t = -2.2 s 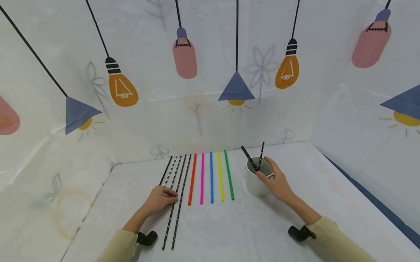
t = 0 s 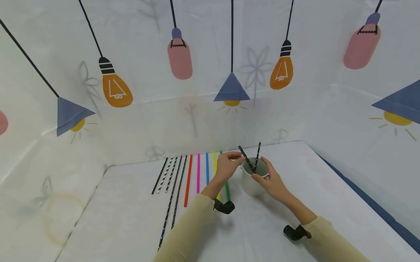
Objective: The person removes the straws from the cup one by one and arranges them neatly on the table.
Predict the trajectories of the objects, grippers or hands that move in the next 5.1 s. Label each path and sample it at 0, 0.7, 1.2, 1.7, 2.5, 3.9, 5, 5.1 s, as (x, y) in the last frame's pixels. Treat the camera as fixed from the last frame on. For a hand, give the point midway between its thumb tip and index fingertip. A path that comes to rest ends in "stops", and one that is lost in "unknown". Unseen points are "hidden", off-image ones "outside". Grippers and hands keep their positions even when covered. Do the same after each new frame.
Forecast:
black patterned paper straw: (248, 160) (249, 162) (240, 158) (207, 157) (164, 198) (153, 224) (155, 226) (156, 226)
left hand: (245, 157) (247, 155) (231, 147) (201, 140) (168, 177) (160, 205) (164, 209) (164, 209)

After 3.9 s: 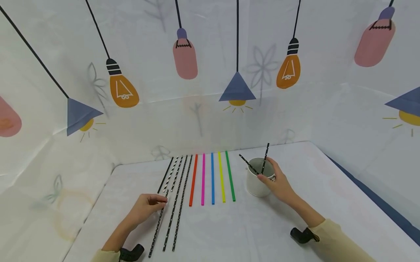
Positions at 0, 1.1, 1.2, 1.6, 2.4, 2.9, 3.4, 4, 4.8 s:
left hand: (165, 204) (169, 209) (169, 209) (169, 207) (168, 205) (175, 188) (215, 168) (241, 159) (243, 156)

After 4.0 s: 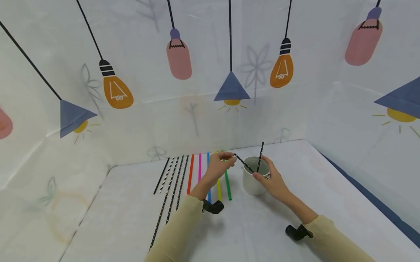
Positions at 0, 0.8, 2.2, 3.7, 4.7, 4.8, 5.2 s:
black patterned paper straw: (249, 168) (246, 166) (181, 166) (146, 222) stops
left hand: (236, 158) (238, 155) (173, 146) (153, 201) (157, 206) stops

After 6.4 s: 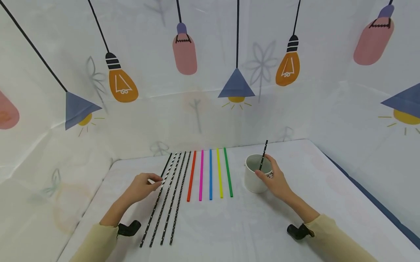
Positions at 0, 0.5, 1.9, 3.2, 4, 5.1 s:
black patterned paper straw: (263, 156) (263, 156) (263, 157) (249, 141) (185, 168) (138, 210)
left hand: (161, 183) (196, 164) (266, 153) (251, 126) (193, 158) (146, 194)

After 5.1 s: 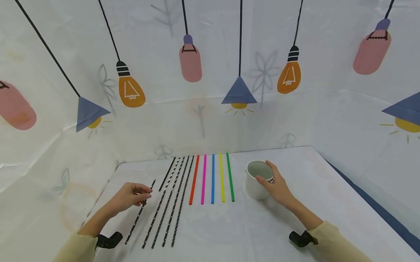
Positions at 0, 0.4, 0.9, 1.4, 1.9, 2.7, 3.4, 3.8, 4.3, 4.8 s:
black patterned paper straw: (140, 211) (139, 216) (142, 221) (143, 221) (143, 221) (144, 219) stops
left hand: (149, 196) (150, 201) (152, 207) (152, 209) (152, 209) (154, 209) (155, 207) (154, 207) (147, 204) (111, 186)
right hand: (264, 170) (265, 170) (264, 171) (265, 170) (264, 171) (264, 171) (264, 171) (264, 170) (265, 170) (274, 150)

